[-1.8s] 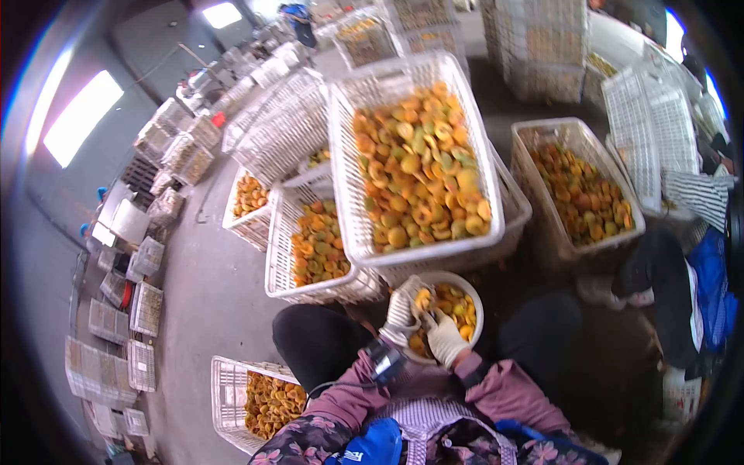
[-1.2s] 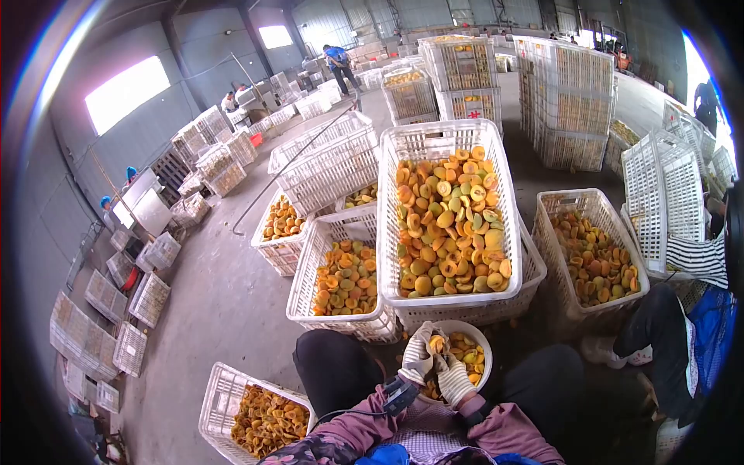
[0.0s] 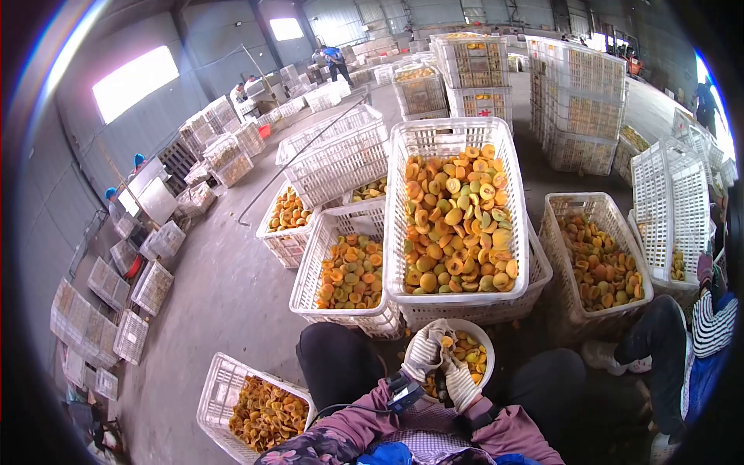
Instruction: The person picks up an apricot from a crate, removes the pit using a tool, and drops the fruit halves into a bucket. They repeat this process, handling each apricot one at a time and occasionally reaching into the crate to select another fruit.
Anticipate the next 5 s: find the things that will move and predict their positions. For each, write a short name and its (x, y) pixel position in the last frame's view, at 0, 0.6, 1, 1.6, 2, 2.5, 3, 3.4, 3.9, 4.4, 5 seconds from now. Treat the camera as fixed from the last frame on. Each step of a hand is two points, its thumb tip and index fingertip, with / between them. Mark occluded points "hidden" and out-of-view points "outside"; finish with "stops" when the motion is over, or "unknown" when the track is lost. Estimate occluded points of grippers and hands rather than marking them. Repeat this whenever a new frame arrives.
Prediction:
metal pitting tool with dark handle: (443, 366) (436, 371) (420, 382) (439, 365) (449, 357) (439, 362) (438, 357) (442, 358) (449, 359) (456, 357) (443, 369)
orange apricot half: (446, 342) (443, 347) (410, 307) hidden hidden hidden hidden hidden hidden hidden hidden
orange apricot half: hidden hidden hidden hidden (442, 309) (437, 343) (346, 263) hidden hidden hidden hidden
orange apricot half: hidden hidden hidden hidden hidden hidden hidden hidden (449, 332) (457, 332) (443, 347)
left hand: (440, 326)/(449, 326) (451, 325)/(456, 333) (393, 305)/(406, 298) (438, 288)/(431, 283) (444, 303)/(450, 297) (435, 329)/(442, 319) (439, 263)/(440, 254) (465, 274)/(460, 263) (439, 335)/(442, 318) (446, 339)/(446, 316) (438, 331)/(448, 337)
right hand: (444, 356)/(436, 355) (433, 365)/(431, 361) (427, 364)/(423, 383) (445, 347)/(437, 362) (450, 345)/(450, 339) (437, 356)/(434, 359) (446, 346)/(433, 358) (449, 342)/(442, 350) (449, 347)/(448, 340) (456, 346)/(453, 339) (442, 359)/(434, 364)

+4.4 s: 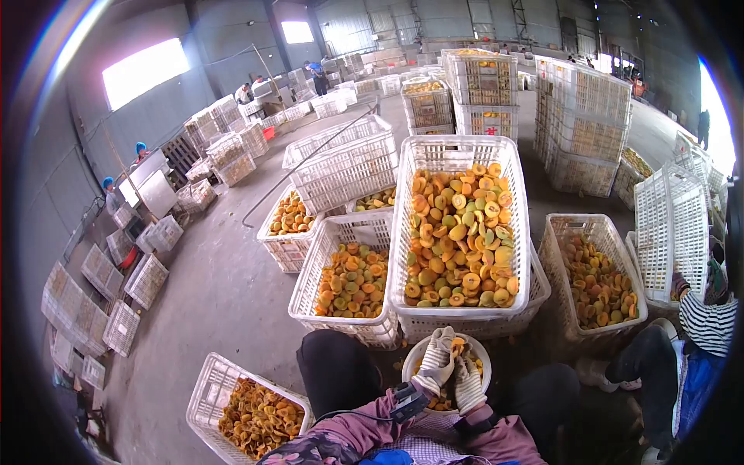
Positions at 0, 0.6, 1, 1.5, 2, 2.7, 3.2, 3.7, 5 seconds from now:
metal pitting tool with dark handle: (456, 370) (443, 381) (435, 390) (444, 372) (452, 370) (454, 363) (447, 368) (442, 371) (436, 377)
orange apricot half: (458, 345) (445, 359) (442, 368) hidden hidden hidden hidden hidden hidden
orange apricot half: hidden hidden hidden hidden (461, 293) (462, 345) (450, 350) (453, 346) hidden
left hand: (447, 352)/(448, 329) (441, 343)/(451, 349) (446, 357)/(456, 359) (469, 301)/(466, 290) (460, 282)/(463, 281) (458, 333)/(464, 332) (449, 338)/(453, 328) (450, 323)/(459, 343) (439, 288)/(439, 281)
right hand: (457, 359)/(453, 352) (443, 371)/(435, 376) (436, 375)/(429, 388) (452, 352)/(445, 371) (461, 354)/(450, 357) (455, 359)/(461, 353) (449, 364)/(459, 353) (441, 367)/(434, 361) (440, 363)/(434, 364)

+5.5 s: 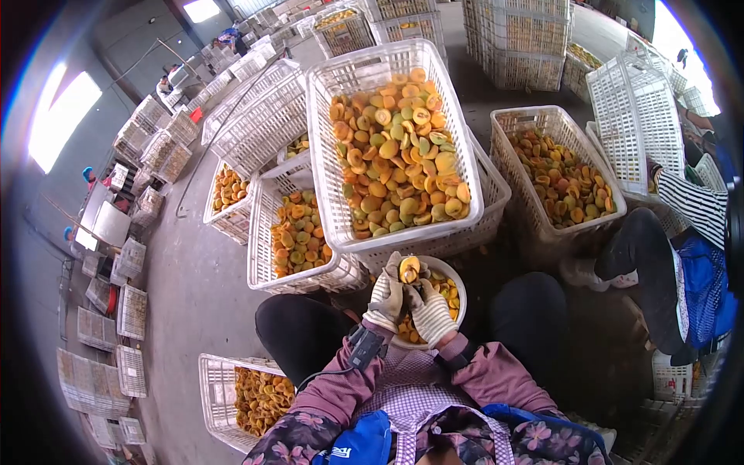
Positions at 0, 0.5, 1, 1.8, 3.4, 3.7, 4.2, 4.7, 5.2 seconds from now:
metal pitting tool with dark handle: (410, 294) (412, 298) (403, 307) (401, 308) (407, 314) (402, 301) (420, 290) (414, 296) (407, 317)
yellow apricot half: (409, 270) (408, 279) (400, 286) hidden hidden hidden hidden hidden hidden
yellow apricot half: hidden hidden hidden hidden hidden hidden (417, 249) (411, 278) (398, 290)
left hand: (396, 260)/(415, 262) (393, 269)/(405, 266) (388, 276)/(395, 266) (407, 211)/(409, 201) (364, 216)/(349, 199) (399, 219)/(392, 209) (406, 234)/(417, 234) (398, 265)/(408, 263) (387, 271)/(399, 273)
right hand: (410, 290)/(411, 283) (410, 293)/(421, 286) (401, 304)/(401, 295) (404, 287)/(400, 306) (411, 292)/(404, 313) (406, 286)/(397, 304) (421, 279)/(417, 279) (413, 289)/(421, 285) (401, 309)/(404, 303)

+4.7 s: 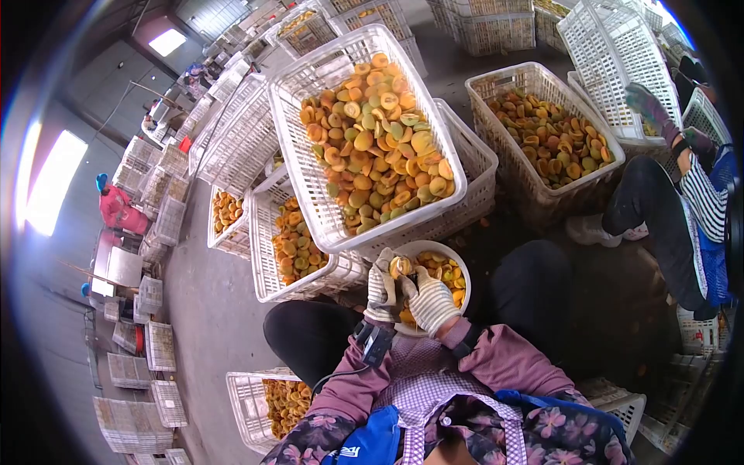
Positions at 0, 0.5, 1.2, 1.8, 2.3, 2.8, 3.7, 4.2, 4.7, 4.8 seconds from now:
metal pitting tool with dark handle: (407, 286) (403, 308) (406, 323) (403, 311) (399, 311) (411, 298) (408, 294) (386, 326) (399, 302) (400, 302)
yellow apricot half: (401, 267) (391, 282) (388, 292) hidden hidden hidden hidden hidden hidden hidden
yellow-green apricot half: hidden hidden hidden hidden hidden (385, 256) (397, 274) (384, 296) (312, 258) (346, 260)
left hand: (386, 257)/(396, 253) (376, 265)/(390, 265) (386, 261)/(396, 269) (319, 200)/(337, 188) (397, 211)/(395, 208) (374, 253)/(380, 241) (383, 266)/(389, 258) (368, 278)/(390, 284) (282, 256)/(297, 241) (313, 244)/(332, 240)
right hand: (404, 279)/(414, 273) (395, 301)/(399, 294) (395, 306)/(393, 302) (400, 286)/(401, 305) (395, 285)/(398, 302) (405, 280)/(404, 273) (399, 291)/(411, 279) (386, 306)/(389, 327) (402, 282)/(398, 304) (399, 286)/(396, 300)

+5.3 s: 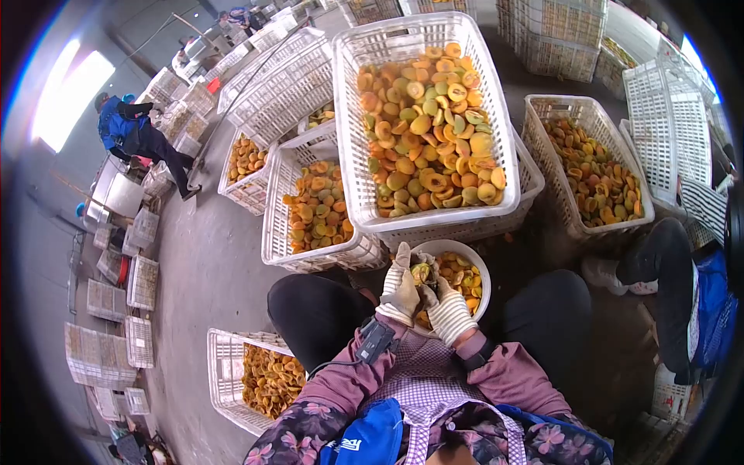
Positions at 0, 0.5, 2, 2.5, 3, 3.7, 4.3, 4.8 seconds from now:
metal pitting tool with dark handle: (428, 291) (429, 303) (423, 330) (422, 334) (426, 304) (427, 300) (436, 300) (434, 300)
left hand: (404, 247)/(423, 257) (429, 269)/(427, 250) (432, 263)/(440, 262) (446, 279)/(438, 296) (394, 185)/(394, 177) (411, 187)/(407, 181) (414, 263)/(428, 249) (420, 268)/(429, 256)
right hand: (425, 290)/(432, 280) (425, 295)/(421, 285) (419, 311)/(415, 299) (416, 315)/(411, 316) (423, 290)/(422, 290) (425, 284)/(427, 287) (435, 283)/(432, 273) (434, 281)/(430, 274)

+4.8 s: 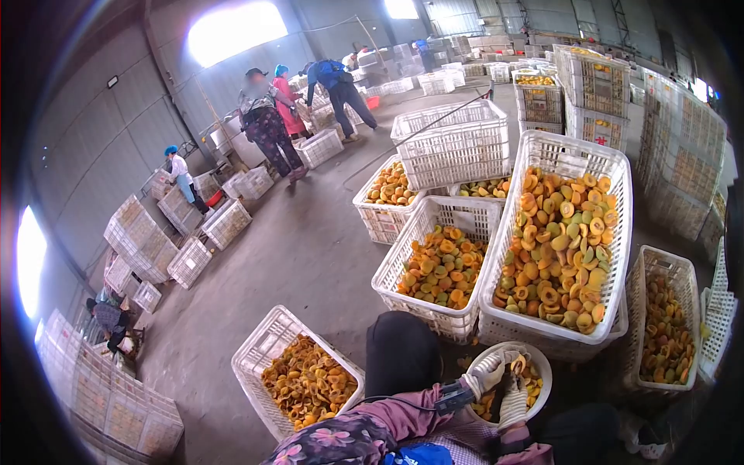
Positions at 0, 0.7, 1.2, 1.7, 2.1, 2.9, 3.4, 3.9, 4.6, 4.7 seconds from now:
metal pitting tool with dark handle: (503, 389) (504, 389) (502, 382) (499, 383) (492, 385) (498, 391) (520, 384) (505, 386) stops
orange apricot half: hidden hidden hidden hidden hidden hidden (537, 351) (514, 363) stops
left hand: (508, 359)/(520, 353) (508, 361)/(519, 356) (506, 337)/(517, 355) (513, 344)/(521, 358) (520, 355)/(520, 363) (550, 303)/(551, 294) (529, 353)/(540, 335) (505, 355)/(516, 343) stops
right hand: (513, 374)/(511, 367) (513, 377)/(510, 369) (502, 378)/(509, 370) (500, 382)/(505, 376) (492, 385)/(486, 379) (516, 368)/(503, 382) (532, 373)/(528, 365) (504, 376)/(506, 369) stops

